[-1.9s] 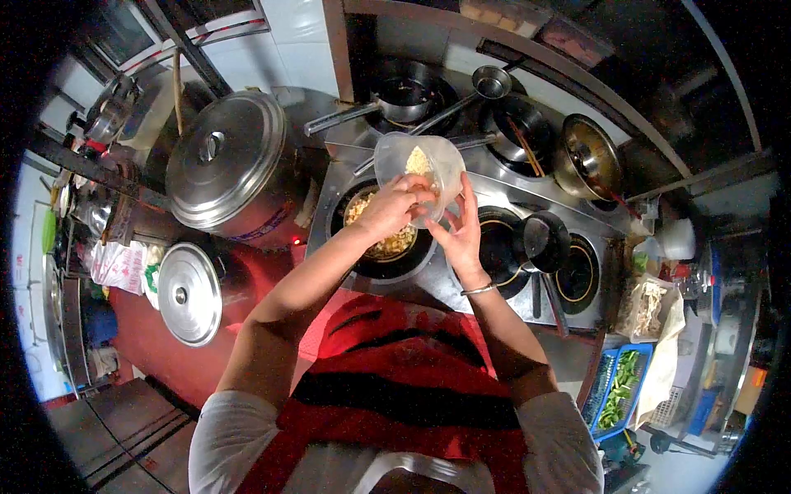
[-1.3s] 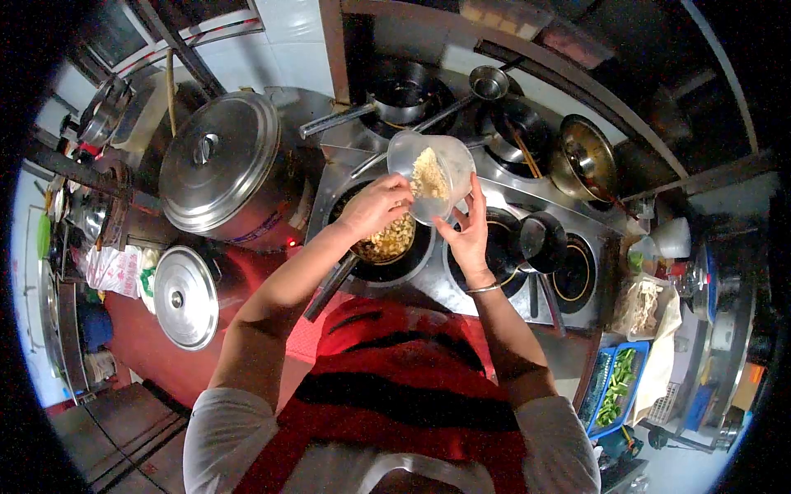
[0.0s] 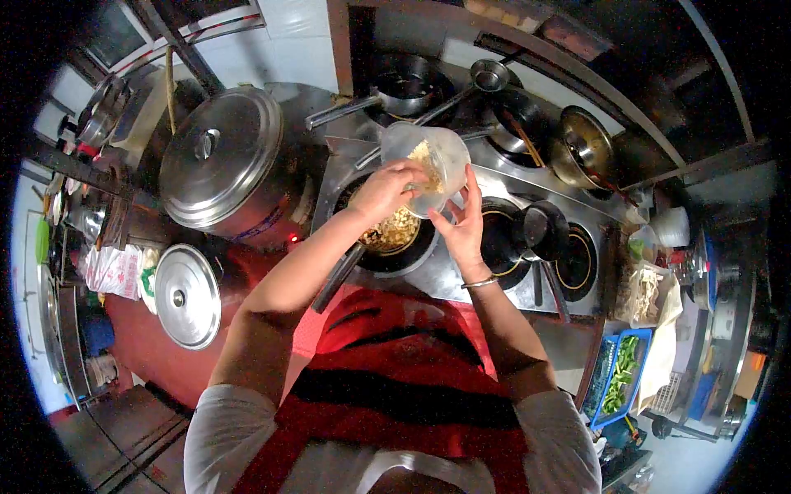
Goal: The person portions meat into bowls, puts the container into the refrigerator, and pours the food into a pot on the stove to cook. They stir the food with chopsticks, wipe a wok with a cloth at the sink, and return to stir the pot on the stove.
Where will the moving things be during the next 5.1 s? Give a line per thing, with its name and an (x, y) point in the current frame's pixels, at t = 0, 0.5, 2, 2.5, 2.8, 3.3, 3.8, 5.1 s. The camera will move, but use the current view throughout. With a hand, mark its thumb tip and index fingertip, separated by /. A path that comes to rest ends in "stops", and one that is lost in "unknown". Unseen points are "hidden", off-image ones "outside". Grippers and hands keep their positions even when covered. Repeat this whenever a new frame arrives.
clear plastic container of minced garlic: (425, 164) (452, 180) (628, 204) stops
pair of wooden chopsticks: (525, 140) (525, 140) (542, 129) (464, 219) (424, 222) (417, 237) (429, 228) (459, 227)
left hand: (414, 192)/(419, 181) (390, 213)/(390, 207) (413, 284)/(412, 272) (326, 294)/(313, 283) (309, 297)/(306, 293) (279, 311)/(284, 318) (293, 345)/(292, 350) (303, 340)/(302, 336)
right hand: (430, 211)/(469, 167) (476, 217)/(479, 199) (531, 151)/(533, 140) (490, 215)/(478, 217) (465, 216)/(457, 218) (463, 238)/(456, 239) (470, 227)/(464, 226) (483, 225)/(479, 225)

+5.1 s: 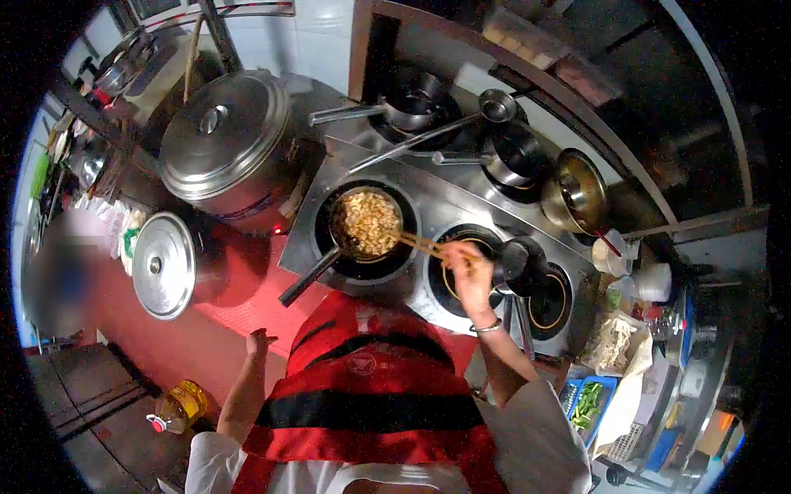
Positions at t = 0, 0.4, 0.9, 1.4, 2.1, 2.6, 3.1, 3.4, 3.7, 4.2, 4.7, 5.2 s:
pair of wooden chopsticks: (428, 246) (534, 181) hidden hidden hidden hidden hidden hidden hidden hidden hidden hidden
beige cleaning cloth: hidden hidden hidden (78, 171) (78, 171) (78, 171) (78, 171) (77, 168) (90, 159) hidden hidden hidden
left hand: (266, 332)/(266, 328) (266, 346)/(265, 352) (277, 397)/(270, 394) (244, 429)/(253, 432) (190, 430)/(191, 430) (145, 424)/(147, 426) (95, 375)/(94, 375) (76, 351)/(76, 351) (70, 335)/(72, 337) (36, 262)/(39, 261) unknown
right hand: (456, 250)/(452, 249) (552, 204)/(549, 197) (450, 209)/(443, 218) (198, 345)/(214, 345) (169, 291)/(173, 288) (96, 301)/(97, 297) (65, 243)/(63, 228) (69, 190)/(70, 178) (78, 164)/(84, 160) unknown

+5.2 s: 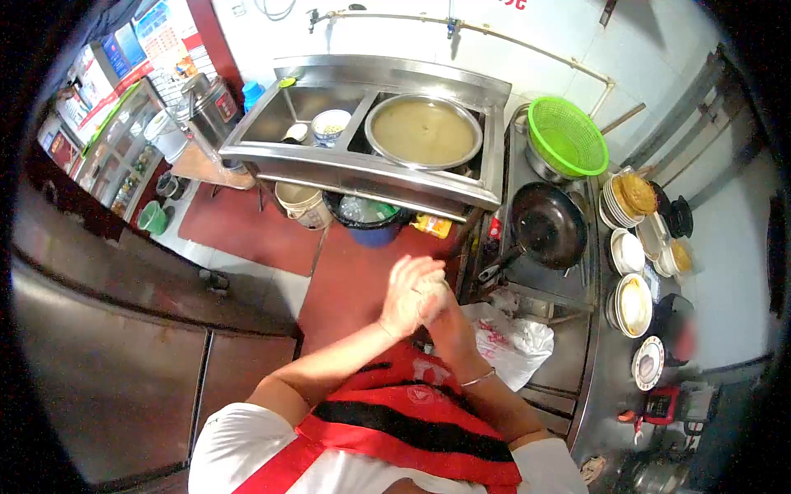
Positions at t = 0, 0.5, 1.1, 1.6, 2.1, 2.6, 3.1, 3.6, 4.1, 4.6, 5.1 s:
beige cleaning cloth: (430, 294) (374, 251) (427, 160) (507, 191) (485, 147) (483, 170) (502, 175) (514, 188) (516, 198) (517, 197) (510, 193)
black wok: (548, 225) (548, 225) (542, 223) (514, 177) (490, 153) (505, 154) (521, 161) (535, 174) stops
left hand: (430, 276)/(431, 269) (375, 230)/(375, 244) (424, 153)/(435, 154) (503, 187)/(508, 187) (483, 142)/(485, 133) (476, 156)/(485, 140) (504, 144)/(506, 147) (518, 167)/(524, 159) (513, 172)/(519, 163) (513, 163)/(522, 149) (524, 151)/(542, 133)
right hand: (426, 307)/(431, 287) (518, 274)/(515, 274) (503, 247)/(507, 256) (470, 223)/(476, 224) (451, 197)/(461, 195) (452, 192)/(461, 191) (481, 198)/(491, 200) (496, 216)/(503, 212) (496, 216)/(507, 209) (493, 215)/(502, 213) (488, 216)/(498, 215)

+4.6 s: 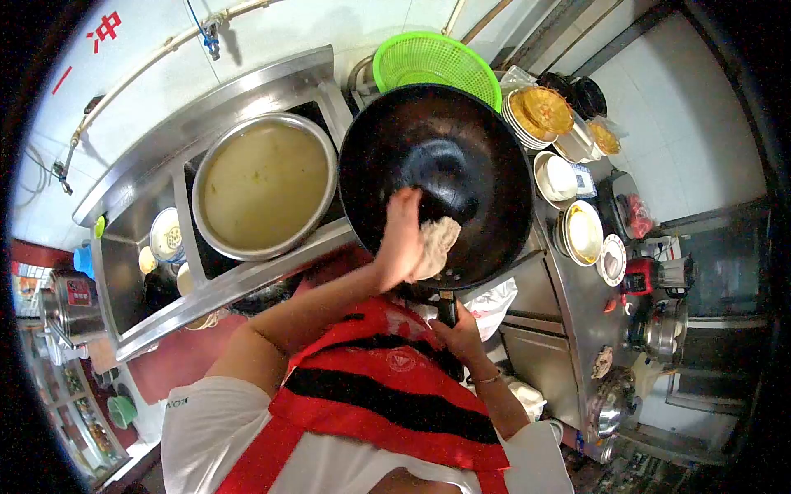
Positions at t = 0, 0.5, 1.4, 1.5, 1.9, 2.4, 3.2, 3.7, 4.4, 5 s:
beige cleaning cloth: (434, 247) (431, 264) (468, 199) (454, 257) (381, 200) (294, 269) (456, 275) (458, 270) (418, 243) (459, 391)
black wok: (435, 186) (435, 196) (416, 205) (423, 205) (454, 204) (457, 204) (454, 205) (456, 211) (465, 243) (517, 311)
left hand: (413, 219)/(415, 191) (424, 205)/(441, 168) (448, 219)/(461, 201) (432, 255)/(445, 250) (371, 211)/(378, 199) (314, 257)/(313, 267) (441, 285)/(459, 278) (445, 275)/(455, 268) (398, 250)/(408, 241) (443, 381)/(441, 388)
right hand: (431, 321)/(437, 305) (430, 332)/(435, 314) (431, 332)/(437, 312) (438, 328)/(442, 314) (459, 321)/(467, 317) (462, 321)/(468, 317) (454, 334)/(456, 317) (461, 329)/(464, 321) (478, 353)/(483, 345) (466, 403)/(474, 398)

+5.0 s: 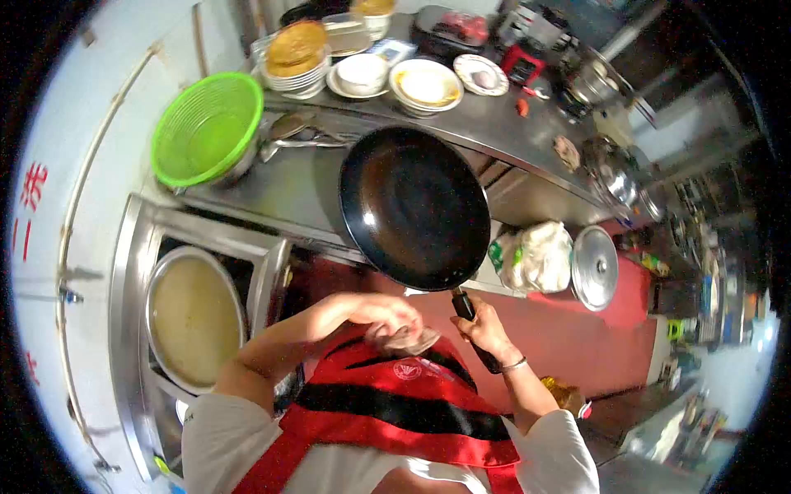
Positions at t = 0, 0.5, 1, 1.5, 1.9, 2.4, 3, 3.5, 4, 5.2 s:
beige cleaning cloth: (405, 336) (327, 210) (365, 226) hidden hidden hidden hidden hidden hidden hidden
black wok: (414, 207) (566, 288) (608, 366) (641, 377) (656, 372) (676, 352) (687, 327) (689, 300) (685, 291) (677, 295)
left hand: (405, 329)/(414, 333) (313, 188)/(308, 188) (467, 269)/(459, 270) (576, 270)/(570, 262) (637, 290)/(637, 286) (636, 285)/(632, 282) (672, 285)/(670, 283) (669, 287)/(666, 287) (673, 286)/(671, 286) (673, 300)/(671, 300)
right hand: (456, 319)/(460, 307) (555, 374)/(556, 374) (595, 400)/(594, 402) (634, 388)/(634, 391) (653, 378)/(654, 378) (676, 356)/(678, 357) (689, 331)/(690, 331) (691, 304)/(691, 305) (686, 293)/(686, 294) (667, 303)/(666, 303)

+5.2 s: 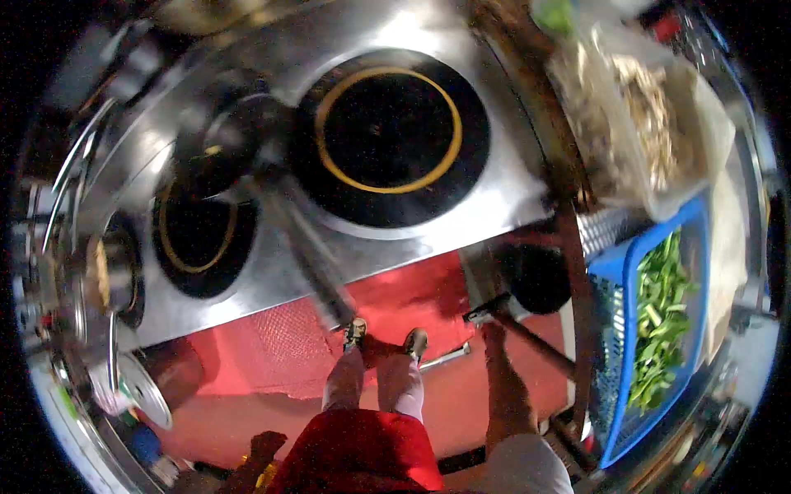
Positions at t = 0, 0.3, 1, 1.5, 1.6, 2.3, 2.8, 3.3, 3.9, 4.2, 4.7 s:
pair of wooden chopsticks: hidden hidden hidden hidden (56, 116) (73, 94) hidden hidden hidden (47, 372) hidden
left hand: (285, 441)/(280, 436) (284, 447)/(276, 428) (156, 472)/(141, 453) (135, 425)/(124, 421) (112, 410)/(99, 407) (114, 382)/(112, 377) stops
right hand: (484, 321)/(485, 317) (334, 425)/(329, 400) (150, 447)/(162, 446) (90, 122)/(98, 117) (99, 86)/(105, 91) (113, 72)/(124, 68) unknown

